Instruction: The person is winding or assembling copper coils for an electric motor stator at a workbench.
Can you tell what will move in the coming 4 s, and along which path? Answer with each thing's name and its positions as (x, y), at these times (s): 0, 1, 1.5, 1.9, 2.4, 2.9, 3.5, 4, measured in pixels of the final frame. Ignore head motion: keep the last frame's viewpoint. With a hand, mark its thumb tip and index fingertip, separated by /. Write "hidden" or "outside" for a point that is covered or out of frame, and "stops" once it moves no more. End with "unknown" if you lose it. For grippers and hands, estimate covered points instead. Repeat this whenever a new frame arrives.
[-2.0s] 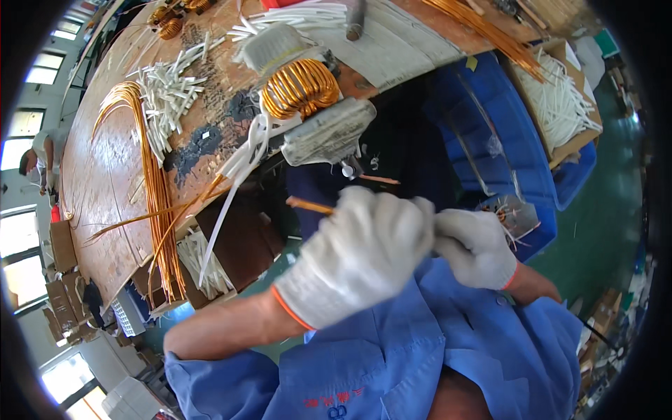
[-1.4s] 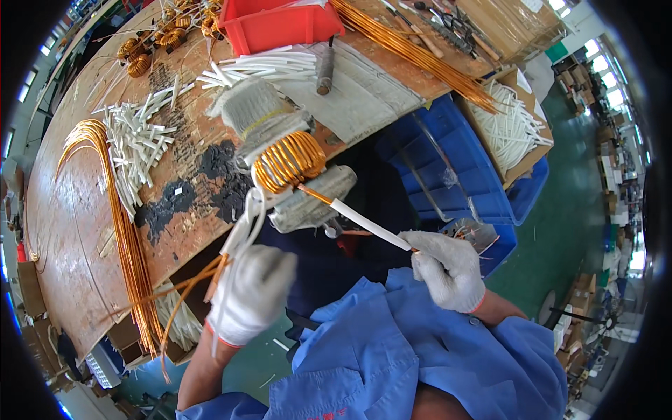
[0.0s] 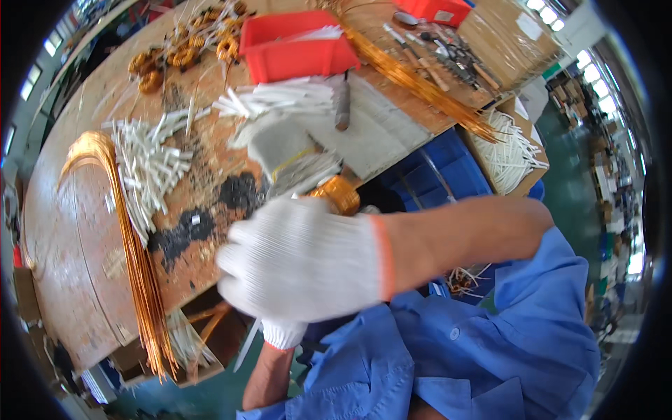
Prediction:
long copper winding wire: (197, 334) (175, 317) (146, 289) (119, 259) (127, 242) (140, 246) (140, 246) (130, 249)
white zip tie: hidden hidden (433, 152) (395, 304) (357, 270) (324, 240) (315, 249) (330, 212)
left hand: (296, 284)/(276, 260) (290, 254)/(259, 240) (281, 216)/(284, 202) (275, 225)/(266, 209) (255, 223)/(262, 196) (304, 276)/(292, 289) (305, 275)/(291, 273) (298, 243)/(289, 229)
right hand: (271, 295)/(264, 279) (348, 30)/(344, 25) (556, 210)/(558, 198) (449, 389)/(468, 374) (347, 258)/(333, 262) (323, 247)/(318, 221) (319, 257)/(308, 229) (350, 204)/(357, 192)

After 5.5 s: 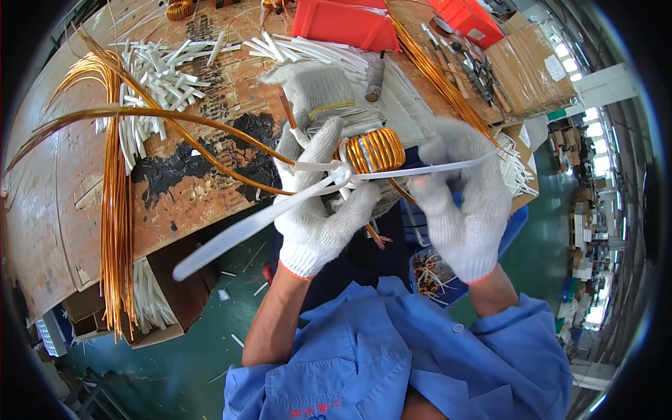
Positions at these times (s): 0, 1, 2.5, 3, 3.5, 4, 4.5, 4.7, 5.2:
long copper winding wire: (136, 111) (209, 151) (151, 31) (195, 38) (357, 203) (430, 313) (485, 328) hidden (254, 53)
left hand: (368, 194)/(330, 126) (386, 254)/(412, 157) (377, 197)/(348, 133) (371, 186)/(346, 129) (335, 136)/(329, 131) (353, 110)/(321, 82) (454, 346)/(411, 343) (511, 338)/(420, 322) outside
right hand: (412, 172)/(413, 162) (407, 206)/(412, 203) outside (408, 163)/(406, 154) (333, 370)/(349, 362) (487, 368)/(468, 374) (507, 164)/(495, 147) (465, 6)/(439, 11) (379, 100)/(374, 89)

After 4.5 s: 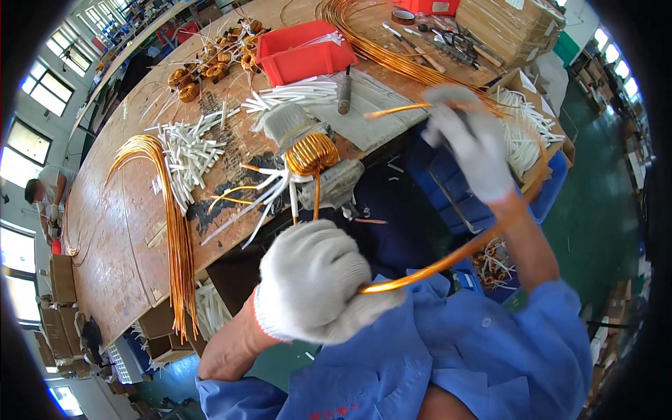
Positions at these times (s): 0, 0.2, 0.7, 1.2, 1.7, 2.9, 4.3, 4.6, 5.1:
copper-wound toroidal coil: (312, 154) (312, 154) (312, 154) (311, 153) (314, 151) (307, 160) (296, 165) stops
long copper winding wire: (430, 270) (130, 137) (227, 119) (331, 272) (340, 221) (382, 96) (248, 116) (276, 122) (475, 162)
left hand: (398, 292)/(347, 285) (209, 194)/(267, 230) (178, 65)/(249, 43) (306, 170)/(285, 133) (318, 156)/(289, 133) (343, 176)/(259, 115) (273, 30)/(263, 38) (256, 76)/(283, 86) (321, 170)/(299, 125)
right hand: (438, 108)/(428, 100) (296, 26)/(300, 36) (314, 113)/(312, 107) (351, 399)/(355, 384) (348, 307)/(345, 285) (355, 48)/(351, 45) (250, 125)/(251, 124) (350, 144)/(339, 135) (529, 136)/(496, 150)

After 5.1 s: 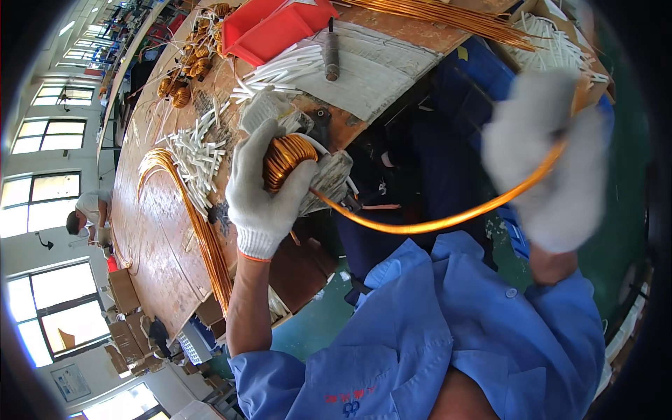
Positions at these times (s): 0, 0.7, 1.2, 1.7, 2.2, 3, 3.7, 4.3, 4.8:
long copper winding wire: (452, 222) (431, 208) (386, 83) (285, 103) (307, 77) (293, 87) (368, 182) (387, 178) (388, 211)
left hand: (307, 167)/(269, 124) (289, 189)/(252, 124) (317, 187)/(240, 128) (302, 87)/(276, 78) (250, 45)/(266, 71) (249, 83)/(268, 94) (270, 119)/(270, 112) (297, 167)/(279, 134) (291, 156)/(264, 135)
right hand: (576, 129)/(518, 147) (520, 152)/(503, 153) (289, 29)/(286, 57) (215, 92)/(232, 99) (331, 109)/(321, 131) (333, 90)/(332, 124) (405, 177)/(393, 213) (450, 188)/(451, 236) (422, 191)/(438, 236)

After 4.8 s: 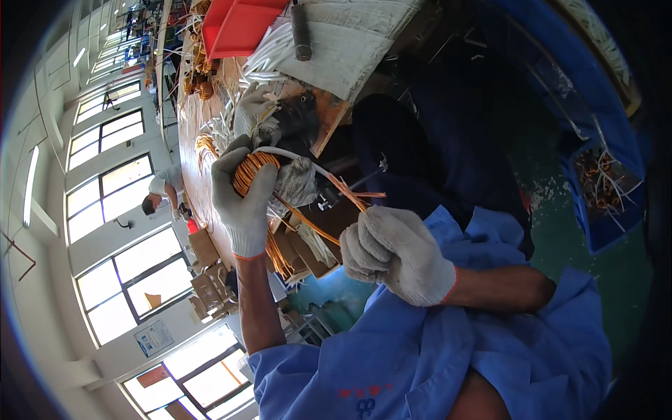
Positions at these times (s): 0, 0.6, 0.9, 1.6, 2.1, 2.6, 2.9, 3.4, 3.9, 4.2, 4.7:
long copper winding wire: (320, 232) (306, 225) (313, 224) (460, 187) (477, 198) (462, 198) (469, 201) (475, 191) (471, 191) (468, 195) (427, 209)
white insulating sleeve: hidden hidden hidden hidden hidden hidden hidden hidden (611, 149) (599, 140) (556, 193)
left hand: (267, 166)/(244, 150) (269, 161)/(253, 146) (252, 149)/(248, 141) (434, 193)/(448, 182) (474, 208)/(478, 202) (469, 211)/(470, 207) (471, 216)/(474, 207) (471, 199)/(473, 201) (471, 202)/(472, 205) (476, 210)/(477, 200) (385, 222)/(401, 207)
right hand: (369, 205)/(388, 252) (349, 194)/(367, 248) (368, 222)/(393, 266) (520, 194)/(535, 140) (512, 224)/(528, 199) (603, 94)/(603, 90) unknown

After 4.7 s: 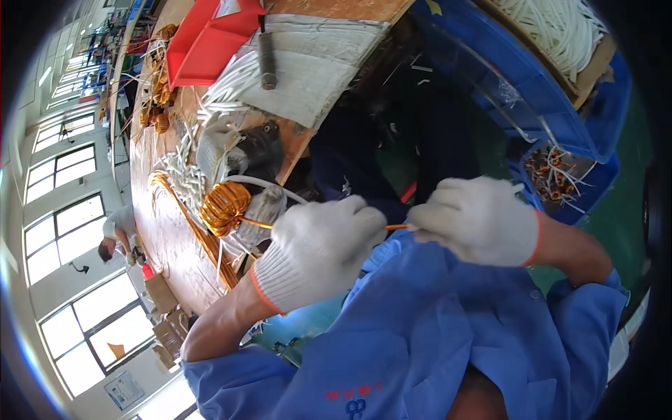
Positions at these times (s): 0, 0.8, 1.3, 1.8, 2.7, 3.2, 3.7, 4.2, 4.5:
copper-wound toroidal coil: (225, 208) (228, 205) (226, 209) (229, 205) (232, 208) (236, 210) (239, 210) (234, 205) (230, 201)
long copper winding wire: (394, 227) (294, 244) (414, 178) (269, 53) (252, 38) (160, 70) (211, 48) stops
white insulating sleeve: (517, 188) (366, 257) (274, 208) (258, 130) (255, 127) (222, 124) (244, 119) stops
white zip tie: hidden hidden hidden hidden hidden hidden (231, 10) (268, 185) (234, 176)
left hand: (361, 242)/(375, 225) (178, 203)/(229, 171) (183, 214)/(223, 171) (239, 207)/(217, 162) (244, 210)/(228, 180) (247, 210)/(231, 188) (251, 207)/(232, 187) (244, 202)/(223, 171) (245, 198)/(216, 158)
right hand: (427, 244)/(424, 225) (393, 267)/(393, 254) (308, 215)/(311, 207) (263, 161)/(248, 148) (254, 64)/(232, 92) (190, 81)/(202, 103) outside (298, 197)/(300, 197) (271, 152)/(272, 167)

